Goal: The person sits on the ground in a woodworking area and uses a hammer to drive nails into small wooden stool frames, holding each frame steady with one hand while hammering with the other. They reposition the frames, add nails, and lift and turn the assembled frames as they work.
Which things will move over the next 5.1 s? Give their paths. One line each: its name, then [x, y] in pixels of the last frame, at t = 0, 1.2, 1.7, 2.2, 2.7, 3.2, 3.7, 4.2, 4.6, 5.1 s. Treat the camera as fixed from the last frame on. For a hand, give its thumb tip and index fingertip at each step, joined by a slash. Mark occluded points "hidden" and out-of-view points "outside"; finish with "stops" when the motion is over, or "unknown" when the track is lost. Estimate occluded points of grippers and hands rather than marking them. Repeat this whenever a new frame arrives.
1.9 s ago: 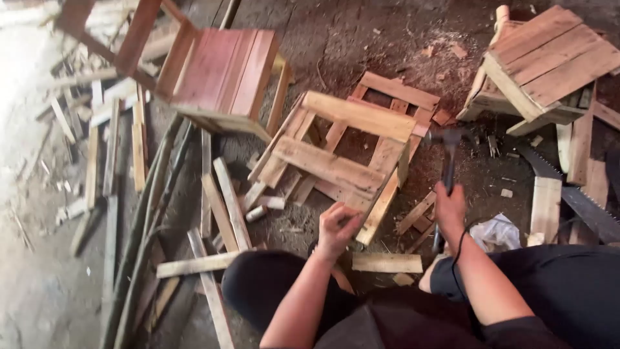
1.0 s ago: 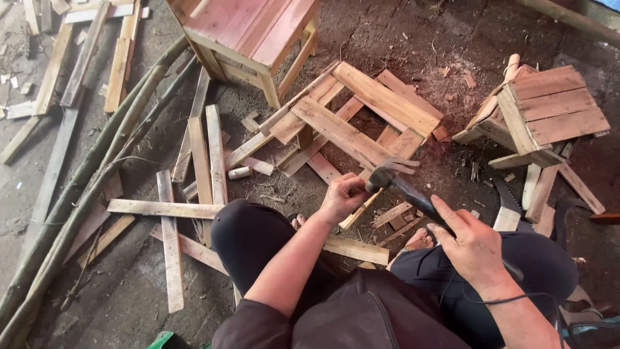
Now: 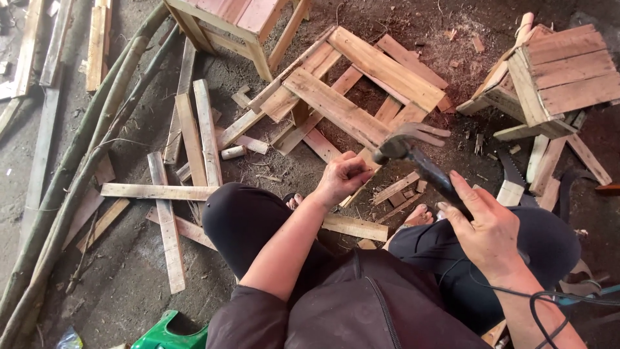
claw hammer: [432, 174] [422, 185] [420, 178] [407, 160] [421, 156] [423, 157] [420, 158] [404, 156] [408, 155] [411, 157]
unfinished wooden stool frame: [349, 99] [358, 101] [355, 102] [374, 99] [394, 107] [392, 109] [390, 112] [398, 109] [401, 113] [401, 114]
left hand: [373, 175]/[364, 176] [371, 177]/[362, 175] [373, 175]/[365, 174] [369, 169]/[367, 164] [382, 183]/[376, 168] [380, 182]/[373, 170] [368, 185]/[367, 171] [378, 187]/[375, 170] [381, 189]/[382, 165] [377, 193]/[379, 164]
right hand: [448, 206]/[455, 175] [434, 207]/[436, 180] [428, 210]/[436, 178] [408, 200]/[416, 177] [414, 199]/[414, 177] [417, 196]/[414, 175] [415, 197]/[414, 177] [400, 195]/[398, 175] [404, 195]/[403, 173] [405, 193]/[403, 174]

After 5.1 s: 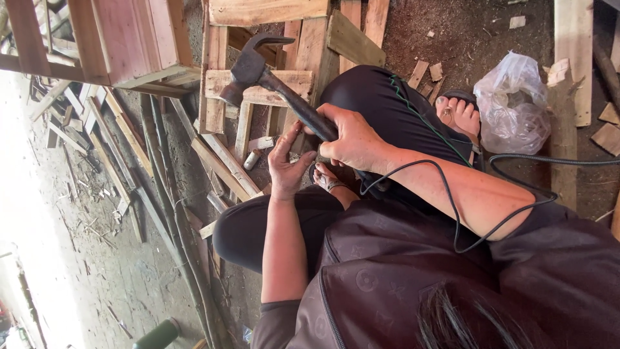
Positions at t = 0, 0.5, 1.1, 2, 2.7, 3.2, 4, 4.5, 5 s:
claw hammer: [302, 109] [304, 107] [311, 124] [297, 118] [298, 120] [296, 121] [315, 128] [306, 116] [313, 117]
unfinished wooden stool frame: [273, 66] [276, 66] [267, 68] [272, 67] [272, 69] [259, 73] [225, 90] [219, 89] [218, 91]
left hand: [320, 155]/[299, 127] [318, 149]/[300, 128] [314, 150]/[297, 130] [318, 155]/[297, 128] [295, 146]/[289, 125] [293, 148]/[281, 133] [281, 152]/[283, 136] [283, 147]/[285, 136] [286, 148]/[286, 137]
right hand: [326, 148]/[311, 131] [328, 147]/[314, 129] [341, 150]/[336, 124] [326, 151]/[313, 135] [325, 151]/[312, 137] [327, 151]/[320, 123] [353, 142]/[328, 123] [350, 140]/[320, 116] [357, 139]/[330, 115]

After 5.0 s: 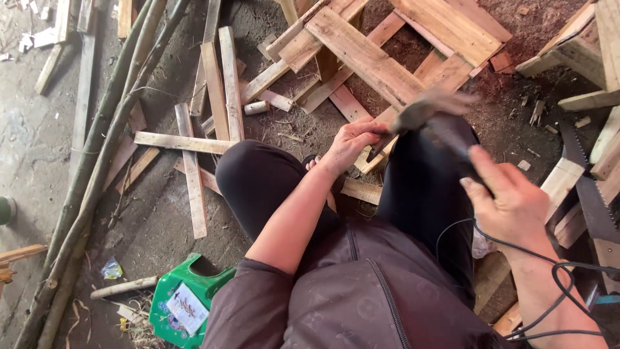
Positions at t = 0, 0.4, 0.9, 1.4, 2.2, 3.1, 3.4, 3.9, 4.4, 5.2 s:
claw hammer: [453, 140] [460, 137] [457, 139] [455, 140] [465, 142] [452, 152] [438, 164] [413, 153] [412, 150] [415, 146]
unfinished wooden stool frame: [380, 47] [379, 47] [378, 50] [376, 52] [378, 55] [390, 61] [393, 59] [393, 61] [395, 64] [397, 66]
left hand: [376, 137]/[389, 130] [376, 137]/[390, 131] [375, 141]/[391, 135] [374, 143]/[391, 137] [370, 142]/[388, 137] [380, 142]/[395, 135] [382, 139]/[396, 135] [382, 139]/[399, 135] [383, 144]/[398, 141] [392, 165]/[396, 137]
right hand: [470, 181]/[477, 151] [475, 179]/[483, 147] [471, 183]/[479, 153] [471, 184]/[481, 150] [475, 182]/[488, 149] [415, 173]/[428, 164] [404, 168]/[416, 172] [383, 162]/[396, 162] [379, 160]/[391, 155] [384, 153]/[393, 148]

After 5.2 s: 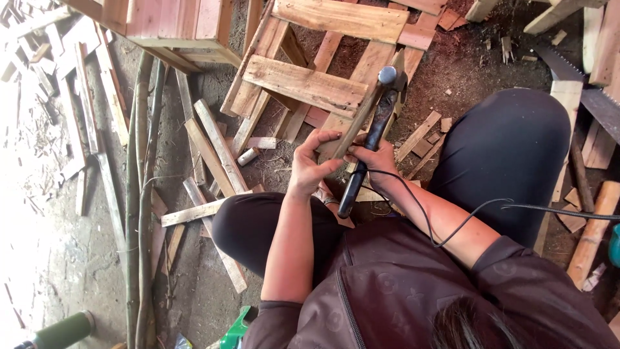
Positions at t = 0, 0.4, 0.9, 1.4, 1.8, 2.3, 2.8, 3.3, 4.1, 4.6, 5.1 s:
left hand: [349, 164]/[341, 137] [345, 157]/[343, 137] [346, 164]/[343, 139] [346, 160]/[338, 139] [336, 159]/[339, 139] [339, 182]/[324, 132] [328, 155]/[331, 142] [339, 133]/[341, 129] [335, 146]/[333, 125] [335, 140]/[329, 138] [333, 138]/[326, 137]

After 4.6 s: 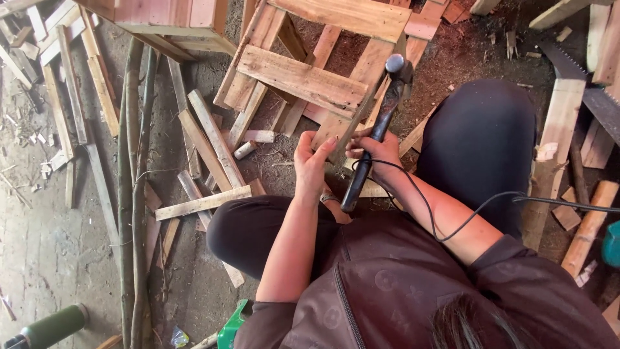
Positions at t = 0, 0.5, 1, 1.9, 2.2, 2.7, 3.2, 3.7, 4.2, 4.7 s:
claw hammer: [379, 126] [377, 125] [405, 107] [380, 128] [375, 130] [419, 38] [435, 18] [439, 24] [450, 9] [444, 36]
unfinished wooden stool frame: [315, 66] [312, 64] [310, 65] [311, 67] [310, 69] [310, 65] [306, 76] [302, 79] [300, 74] [300, 68]
right hand: [353, 140]/[360, 135] [354, 145]/[360, 137] [375, 140]/[376, 130] [398, 160]/[397, 126] [394, 154]/[383, 116] [438, 74]/[424, 30] [465, 46]/[441, 3] [471, 53]/[445, 11] [477, 46]/outside [479, 70]/[460, 27]

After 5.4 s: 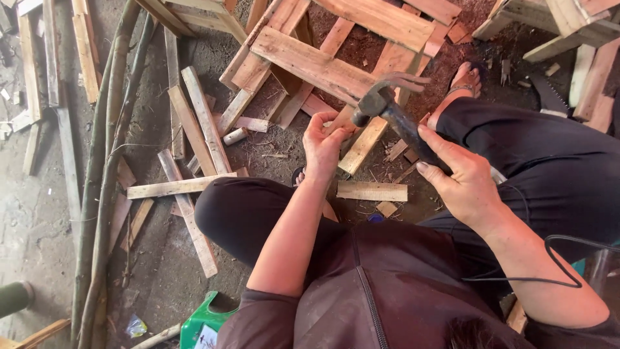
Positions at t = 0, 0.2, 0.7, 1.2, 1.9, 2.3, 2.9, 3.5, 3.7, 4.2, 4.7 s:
claw hammer: [409, 133] [403, 132] [407, 133] [410, 132] [405, 135] [406, 139] [417, 146] [418, 142] [421, 137] [420, 132] [416, 131]
unfinished wooden stool frame: [331, 56] [337, 55] [350, 55] [350, 58] [352, 58] [353, 62] [351, 58] [350, 57] [349, 56] stops
right hand: [416, 167]/[417, 131] [408, 163]/[410, 125] [425, 159]/[416, 124] [430, 157]/[417, 120] [420, 165]/[412, 128] [422, 167]/[414, 129] [416, 165]/[419, 128] [424, 171]/[421, 132] [430, 172]/[432, 133] [435, 167]/[434, 134] [431, 164]/[431, 130]

